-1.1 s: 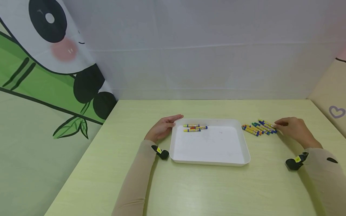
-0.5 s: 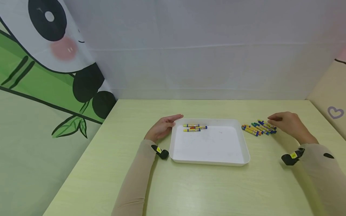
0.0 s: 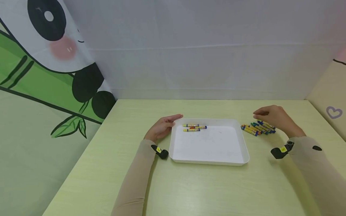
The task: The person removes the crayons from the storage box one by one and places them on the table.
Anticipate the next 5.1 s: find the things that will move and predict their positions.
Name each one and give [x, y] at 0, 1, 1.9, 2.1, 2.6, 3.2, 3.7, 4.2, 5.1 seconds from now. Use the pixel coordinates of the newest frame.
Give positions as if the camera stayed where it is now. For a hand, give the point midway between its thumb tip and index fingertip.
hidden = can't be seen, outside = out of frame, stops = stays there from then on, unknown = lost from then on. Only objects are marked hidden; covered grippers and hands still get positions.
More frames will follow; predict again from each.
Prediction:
yellow crayon: [191, 130] [191, 130] [191, 130] [191, 130] [191, 130] [190, 131] [190, 131] [190, 132] [207, 124]
right hand: [248, 115] [218, 119] [199, 128] [197, 129] [194, 131] [191, 133] [191, 133] [192, 132] [208, 126]

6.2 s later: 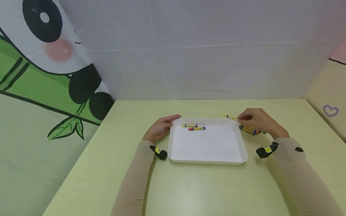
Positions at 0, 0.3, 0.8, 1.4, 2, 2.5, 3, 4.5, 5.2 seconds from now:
yellow crayon: [231, 118] [238, 116] [250, 116] [261, 117] [268, 121] [269, 124] [270, 124] [270, 132] [270, 132]
right hand: [232, 121] [239, 120] [251, 120] [261, 122] [268, 125] [270, 127] [269, 127] [239, 114] [213, 115]

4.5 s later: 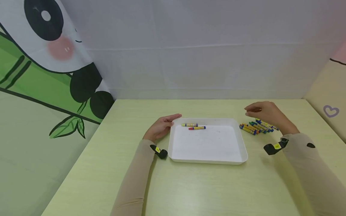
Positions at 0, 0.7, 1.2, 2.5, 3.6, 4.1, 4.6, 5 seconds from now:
red crayon with yellow wrapper: [197, 128] [197, 128] [197, 128] [198, 128] [195, 133] [198, 132] [207, 129] [219, 125]
right hand: [240, 112] [214, 113] [204, 119] [197, 129] [195, 134] [199, 133] [209, 131] [221, 128]

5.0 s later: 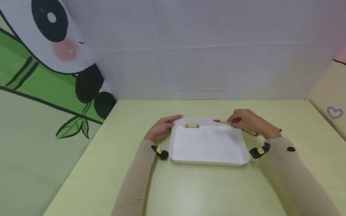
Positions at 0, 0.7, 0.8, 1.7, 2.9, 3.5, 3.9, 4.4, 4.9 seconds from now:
red crayon with yellow wrapper: [222, 122] [234, 120] [236, 121] [250, 126] [251, 142] [250, 135] stops
right hand: [225, 125] [235, 124] [236, 124] [250, 129] [250, 144] [248, 136] [249, 130] [244, 126] [232, 126]

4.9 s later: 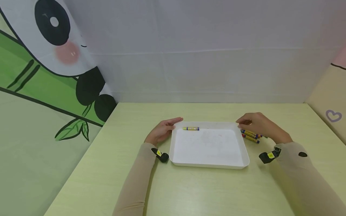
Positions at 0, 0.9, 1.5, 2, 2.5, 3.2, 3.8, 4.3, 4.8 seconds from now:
lime green crayon with yellow wrapper: [191, 128] [191, 128] [191, 128] [191, 128] [192, 126] [193, 129] [193, 131] [196, 132] [201, 127]
right hand: [232, 125] [205, 125] [199, 125] [196, 127] [194, 128] [194, 131] [195, 132] [199, 131] [204, 128]

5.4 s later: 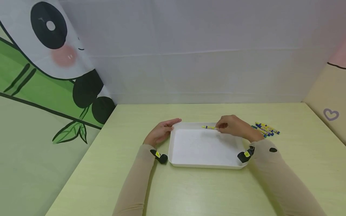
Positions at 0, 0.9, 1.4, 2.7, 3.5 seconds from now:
lime green crayon with yellow wrapper: [210, 127] [235, 123] [246, 121] [267, 126] [268, 128]
right hand: [213, 130] [236, 125] [247, 126] [269, 130] [269, 133]

